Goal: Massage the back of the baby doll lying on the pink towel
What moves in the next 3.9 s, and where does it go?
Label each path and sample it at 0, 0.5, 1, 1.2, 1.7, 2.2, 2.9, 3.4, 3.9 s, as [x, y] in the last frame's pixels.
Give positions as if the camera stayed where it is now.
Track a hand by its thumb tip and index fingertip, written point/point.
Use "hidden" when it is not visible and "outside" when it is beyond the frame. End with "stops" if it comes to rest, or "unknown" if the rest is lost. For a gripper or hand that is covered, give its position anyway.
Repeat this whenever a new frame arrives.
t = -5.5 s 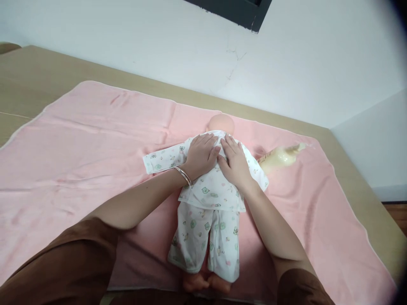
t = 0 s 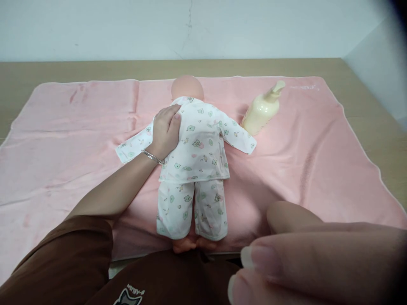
baby doll in white patterned pajamas: [193, 163] [193, 165] [188, 173] stops
left hand: [179, 114]/[184, 107] [179, 115]/[184, 107] [219, 110]/[222, 105] [249, 86]/[265, 102] [222, 100]/[243, 111] [178, 109]/[213, 115] unknown

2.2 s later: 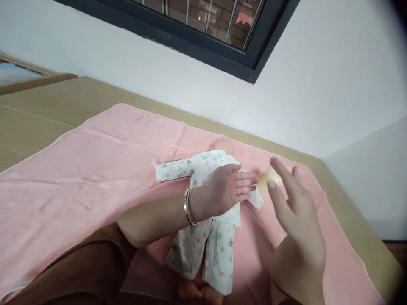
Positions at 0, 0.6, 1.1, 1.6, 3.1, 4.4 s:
baby doll in white patterned pajamas: [210, 220] [210, 220] [210, 220] [210, 220] [209, 203] [210, 205]
right hand: [271, 184]/[274, 160] [232, 238]/[235, 186] [191, 279]/[191, 224] [216, 227]/[233, 178] [213, 179]/[211, 166] [226, 166]/[229, 161]

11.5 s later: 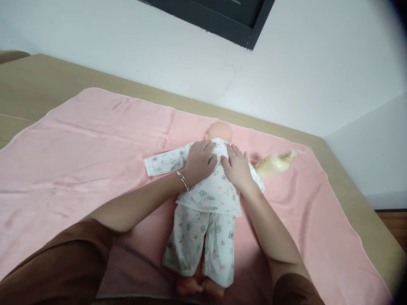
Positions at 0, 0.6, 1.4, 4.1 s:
baby doll in white patterned pajamas: [207, 199] [207, 200] [207, 200] [215, 195]
left hand: [214, 155]/[217, 147] [214, 156]/[220, 150] [212, 153]/[211, 138] [219, 153]/[216, 146]

